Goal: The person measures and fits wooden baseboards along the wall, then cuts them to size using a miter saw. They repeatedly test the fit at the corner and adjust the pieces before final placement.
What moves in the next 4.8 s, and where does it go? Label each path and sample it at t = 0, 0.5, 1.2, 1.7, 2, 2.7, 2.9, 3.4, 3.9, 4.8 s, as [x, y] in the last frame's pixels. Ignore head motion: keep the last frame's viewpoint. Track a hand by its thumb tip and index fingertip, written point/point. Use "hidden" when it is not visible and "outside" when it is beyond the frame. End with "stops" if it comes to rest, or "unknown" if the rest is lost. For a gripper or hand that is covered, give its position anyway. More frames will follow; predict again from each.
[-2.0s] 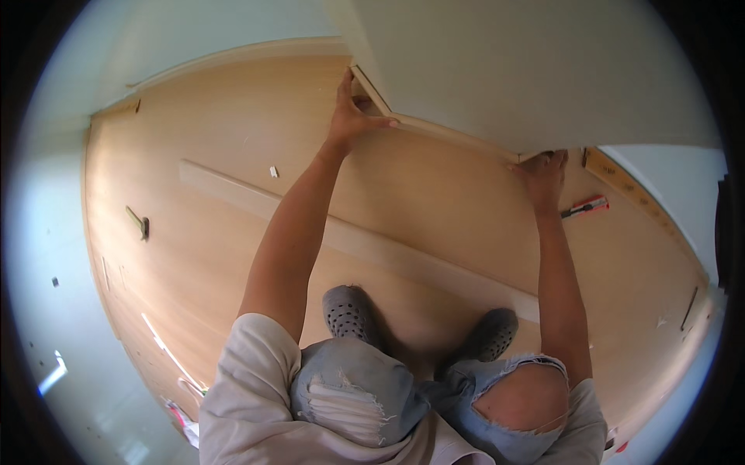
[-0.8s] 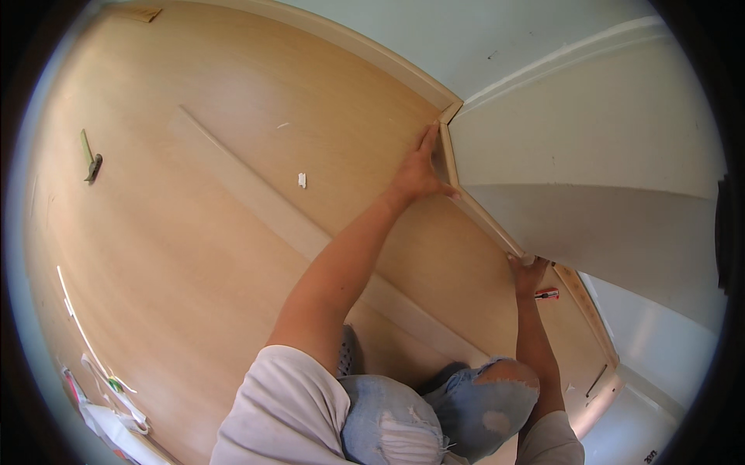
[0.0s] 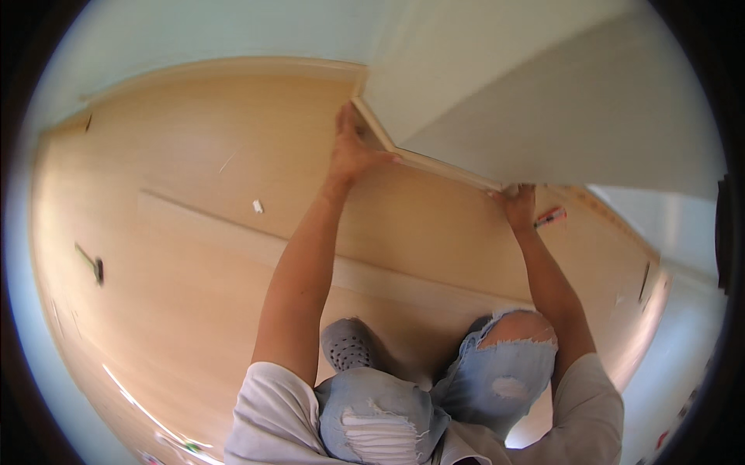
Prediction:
left hand: [396, 158]/[348, 100] [357, 161]/[324, 121] [348, 154]/[332, 121] [347, 154]/[322, 136] [425, 192]/[416, 189] [454, 180]/[436, 181] [455, 181]/[432, 187] [455, 180]/[432, 190] [457, 174]/[443, 183] [462, 177]/[450, 187]
right hand: [490, 193]/[521, 168] [458, 191]/[500, 166] [453, 188]/[500, 162] [465, 200]/[499, 174] [478, 176]/[504, 163] [479, 165]/[493, 151] [481, 163]/[493, 149] [480, 166]/[492, 152] stops

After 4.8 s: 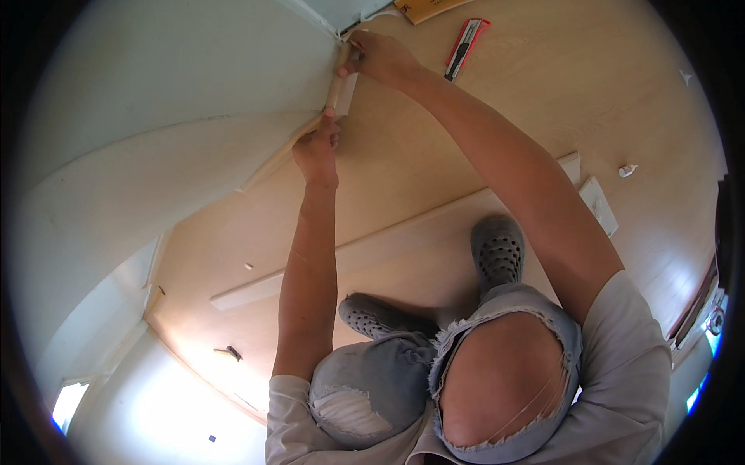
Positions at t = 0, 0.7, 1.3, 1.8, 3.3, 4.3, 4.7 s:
long wooden baseboard: [372, 248] [372, 248] [372, 248] [372, 248] [388, 235] [428, 236] [435, 224]
red utility knife: [464, 48] [464, 48] [464, 48] [464, 48] [464, 48] [513, 67] [547, 77]
left hand: [331, 109]/[335, 128] [333, 109]/[338, 125] [340, 107]/[344, 132] [370, 167]/[356, 165] [340, 279]/[330, 277] [419, 341]/[408, 343] [428, 299]/[420, 300]
right hand: [341, 73]/[351, 44] [341, 73]/[353, 40] [343, 72]/[359, 40] [424, 120]/[427, 88] [608, 211]/[611, 204] [523, 68]/[508, 52] [556, 43]/[551, 40]

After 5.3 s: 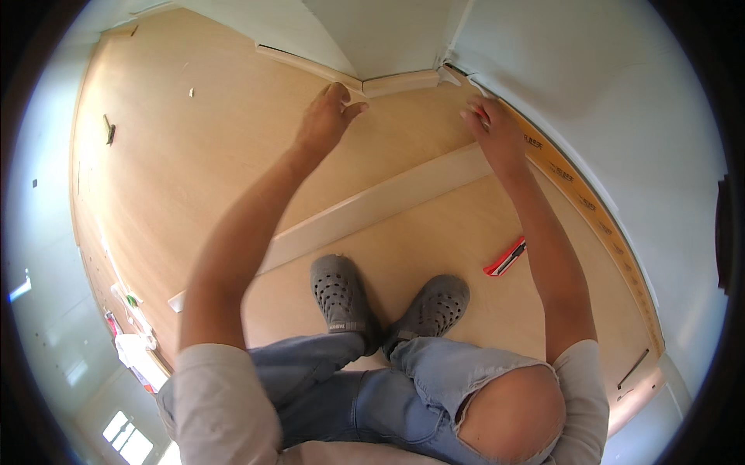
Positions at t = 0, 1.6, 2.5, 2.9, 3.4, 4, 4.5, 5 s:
red pencil: [483, 117] [448, 85] [460, 95] [464, 102] [462, 92] [459, 91] [464, 91] [477, 138]
left hand: [363, 104]/[344, 102] [362, 96]/[339, 80] [365, 97]/[341, 80] [367, 99]/[341, 81] [365, 100]/[338, 81] [362, 98]/[338, 81] [362, 98]/[337, 82] [358, 98]/[332, 81]
right hand: [467, 113]/[475, 106] [435, 83]/[444, 84] [445, 98]/[447, 82] [442, 91]/[440, 87] [441, 80]/[445, 79] [440, 80]/[445, 78] [446, 81]/[448, 81] [432, 94]/[436, 83]

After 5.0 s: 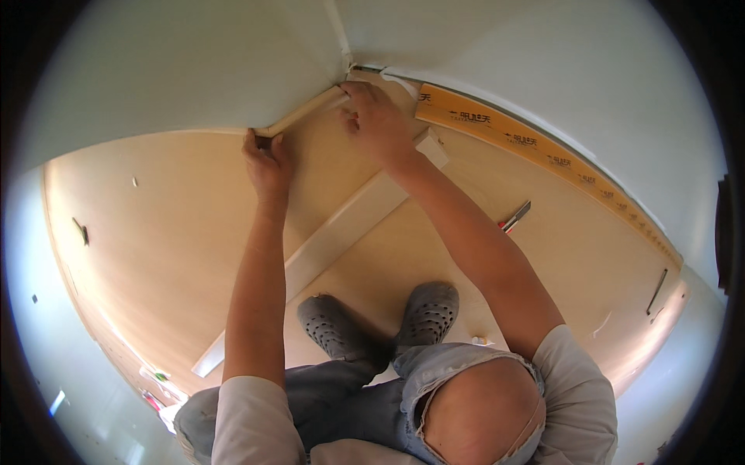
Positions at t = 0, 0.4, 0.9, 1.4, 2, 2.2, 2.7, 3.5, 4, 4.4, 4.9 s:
long wooden baseboard: [317, 252] [317, 252] [319, 247] [303, 228] [307, 220] [306, 219] [320, 153] [329, 131] stops
short wooden baseboard piece: [305, 113] [343, 160] [436, 243] [437, 239] [437, 239] [437, 239] [437, 239] [437, 239] [437, 239] [437, 239] [432, 245]
red pencil: [410, 139] [431, 171] [451, 206] hidden hidden hidden hidden [377, 78] [376, 77] [379, 77] hidden
left hand: [280, 136]/[249, 130] [321, 160]/[300, 140] [342, 242]/[328, 219] [306, 228]/[294, 226] [311, 214]/[298, 214] [311, 212]/[297, 213] [331, 134]/[315, 140] [335, 138]/[320, 143] [336, 139]/[320, 145] [335, 139]/[319, 144] [331, 137]/[314, 139]
right hand: [349, 108]/[349, 94] [367, 159]/[373, 142] [439, 211]/[444, 199] [359, 159]/[384, 126] [333, 119]/[352, 94] [329, 116]/[351, 96] [353, 95]/[360, 99] [348, 80]/[352, 80] [350, 81]/[352, 80] [353, 78]/[354, 80] [438, 240]/[422, 217]

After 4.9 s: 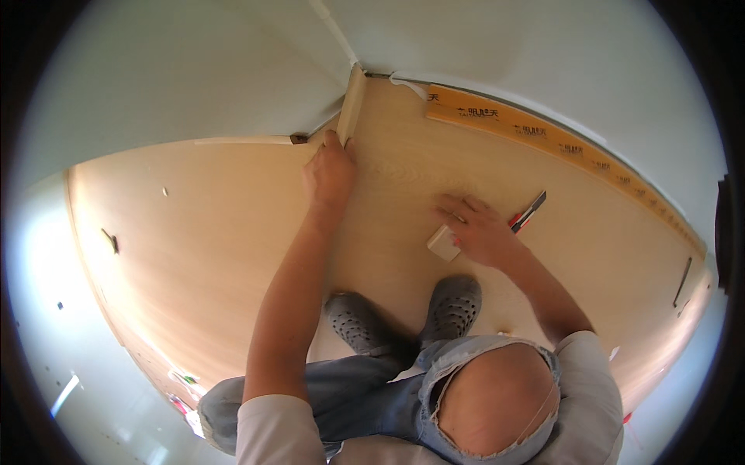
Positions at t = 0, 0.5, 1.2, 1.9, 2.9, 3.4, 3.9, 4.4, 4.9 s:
long wooden baseboard: [346, 137] [327, 232] [326, 253] [294, 319] outside outside [601, 461] hidden hidden
short wooden baseboard piece: [449, 237] [443, 246] [414, 321] [483, 342] outside outside outside outside outside
left hand: [349, 141]/[334, 144] [346, 147]/[328, 143] [334, 269]/[321, 259] [299, 343]/[295, 327] outside outside outside/[598, 458] unknown
right hand: [457, 234]/[440, 212] [450, 253]/[452, 237] [431, 328]/[427, 310] [464, 352]/[473, 345] outside outside outside outside outside

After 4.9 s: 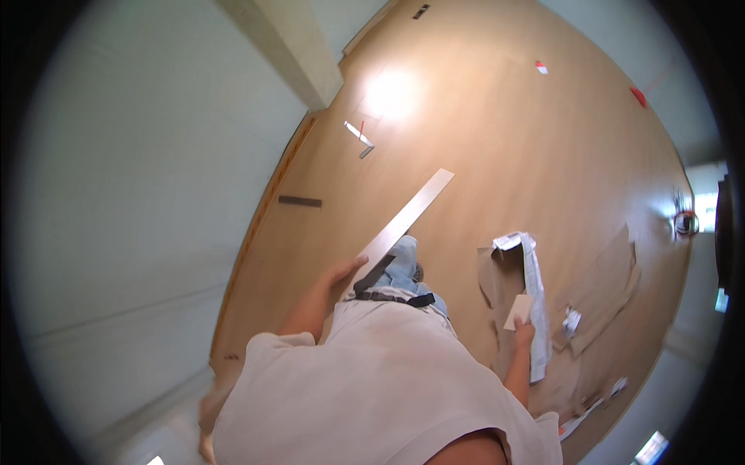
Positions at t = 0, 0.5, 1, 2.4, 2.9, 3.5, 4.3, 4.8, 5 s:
long wooden baseboard: [367, 258] [366, 257] [398, 283] [389, 275] [385, 254] [373, 234] [470, 120] [538, 69] [575, 73]
short wooden baseboard piece: [519, 312] [545, 228] [556, 151] [518, 179] [551, 236] [522, 243] [554, 256] [545, 218] [563, 212]
left hand: [369, 255]/[371, 260] [397, 226]/[380, 229] [449, 222]/[432, 225] [425, 211]/[414, 218] [387, 247]/[379, 258] [377, 229]/[364, 242] [458, 117]/[457, 119] [539, 66]/[526, 64] [576, 71]/[565, 66]
right hand: [516, 318]/[518, 321] [528, 263]/[534, 261] [549, 153]/[551, 157] [521, 185]/[525, 186] [547, 240]/[551, 245] [522, 250]/[526, 256] [550, 245]/[548, 256] [546, 212]/[539, 223] [563, 207]/[559, 216]

